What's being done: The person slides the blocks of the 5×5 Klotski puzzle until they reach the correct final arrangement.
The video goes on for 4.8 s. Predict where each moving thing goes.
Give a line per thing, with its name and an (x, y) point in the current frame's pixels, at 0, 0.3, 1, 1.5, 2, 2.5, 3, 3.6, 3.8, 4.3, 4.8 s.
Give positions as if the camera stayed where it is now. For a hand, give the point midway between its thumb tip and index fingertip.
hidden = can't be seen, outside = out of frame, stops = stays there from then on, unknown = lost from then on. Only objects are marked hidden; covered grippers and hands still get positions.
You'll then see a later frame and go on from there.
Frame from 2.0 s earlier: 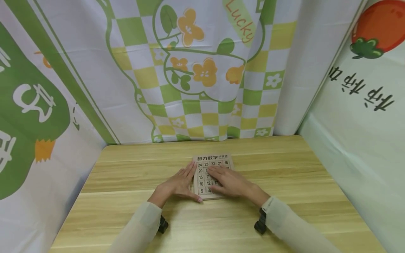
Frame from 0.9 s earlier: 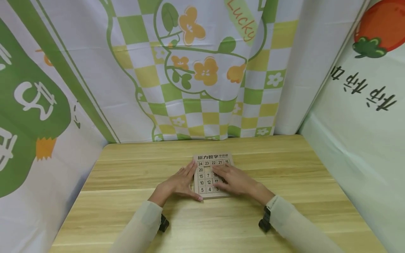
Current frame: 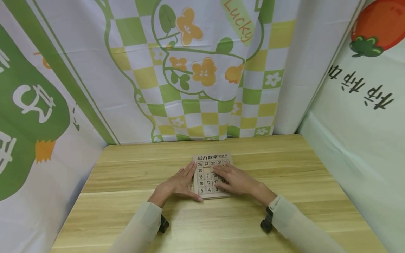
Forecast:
right hand: (217, 176) (217, 177) (213, 184) (212, 183) (211, 179) (214, 175) (218, 176) (216, 186) (213, 189) (212, 191) (211, 185)

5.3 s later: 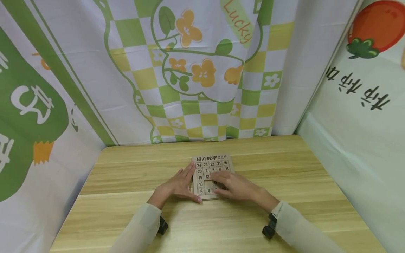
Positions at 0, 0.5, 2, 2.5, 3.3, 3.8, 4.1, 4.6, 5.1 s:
right hand: (215, 183) (219, 185) (211, 190) (213, 188) (217, 183) (218, 186) (218, 190) (219, 191) (221, 187)

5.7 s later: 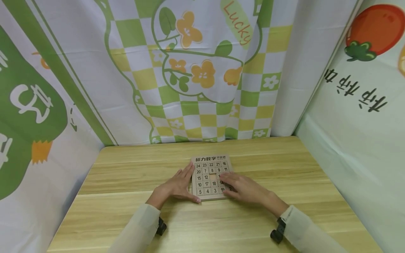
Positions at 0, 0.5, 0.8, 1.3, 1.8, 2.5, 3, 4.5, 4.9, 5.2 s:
right hand: (224, 183) (222, 184) (218, 185) (217, 184) (221, 187) (224, 191) (223, 185) (227, 196) stops

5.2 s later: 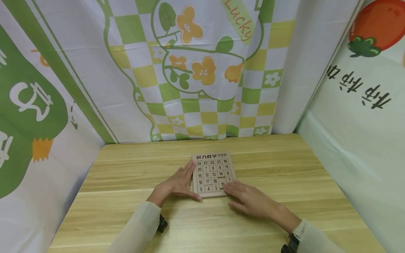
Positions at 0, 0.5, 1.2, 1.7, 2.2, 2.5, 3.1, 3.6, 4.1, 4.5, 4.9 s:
right hand: (229, 195) (227, 188) (234, 192) (237, 194) (231, 195) (229, 195) (233, 187) (230, 172) (226, 168) (228, 173) (228, 175)

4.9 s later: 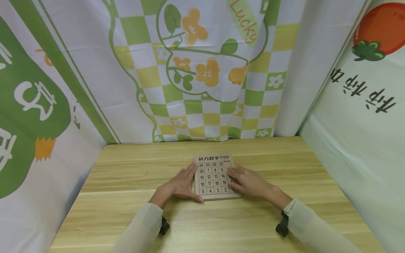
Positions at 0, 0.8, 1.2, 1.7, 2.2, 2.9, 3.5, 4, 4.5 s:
right hand: (230, 177) (214, 172) (207, 173) (207, 172) (208, 172) (210, 170) (219, 176) (216, 191) (212, 199)

